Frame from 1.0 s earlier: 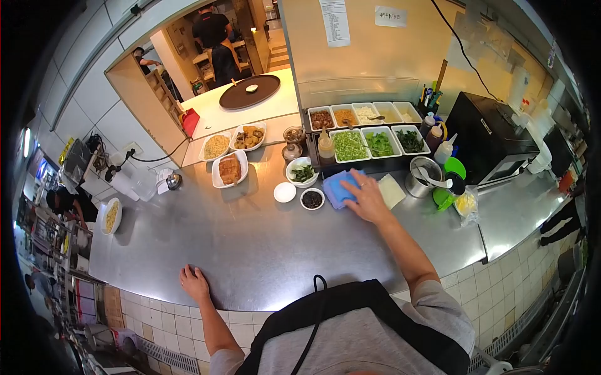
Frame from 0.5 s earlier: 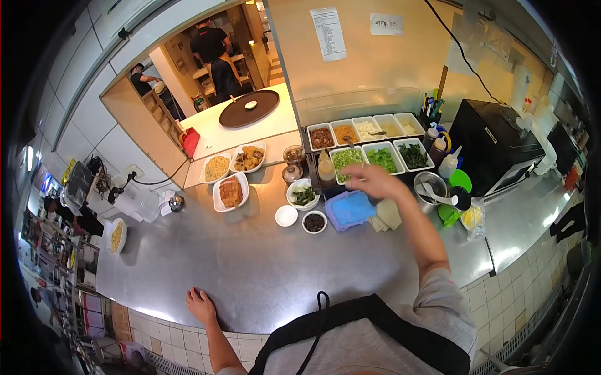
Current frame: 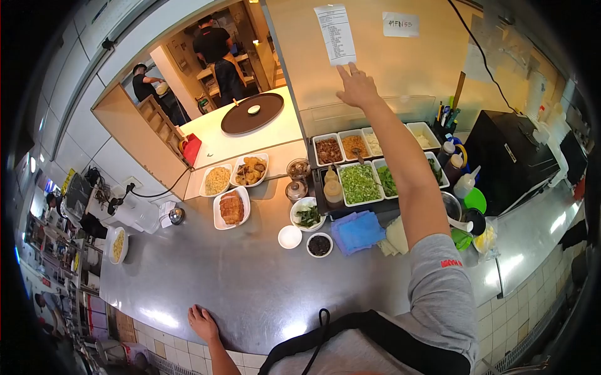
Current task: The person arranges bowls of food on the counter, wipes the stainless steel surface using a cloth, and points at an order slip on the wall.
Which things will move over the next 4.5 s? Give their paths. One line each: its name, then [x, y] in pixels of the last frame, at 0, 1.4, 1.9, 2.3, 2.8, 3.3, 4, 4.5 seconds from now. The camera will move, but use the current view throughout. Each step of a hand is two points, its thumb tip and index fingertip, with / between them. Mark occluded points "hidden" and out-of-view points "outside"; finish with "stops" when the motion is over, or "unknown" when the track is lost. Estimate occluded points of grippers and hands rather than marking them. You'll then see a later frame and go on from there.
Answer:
right hand: [341, 93]/[341, 67] [333, 77]/[326, 54] [331, 78]/[326, 50] [332, 75]/[330, 52] [326, 127]/[321, 112] [334, 303]/[328, 292] stops

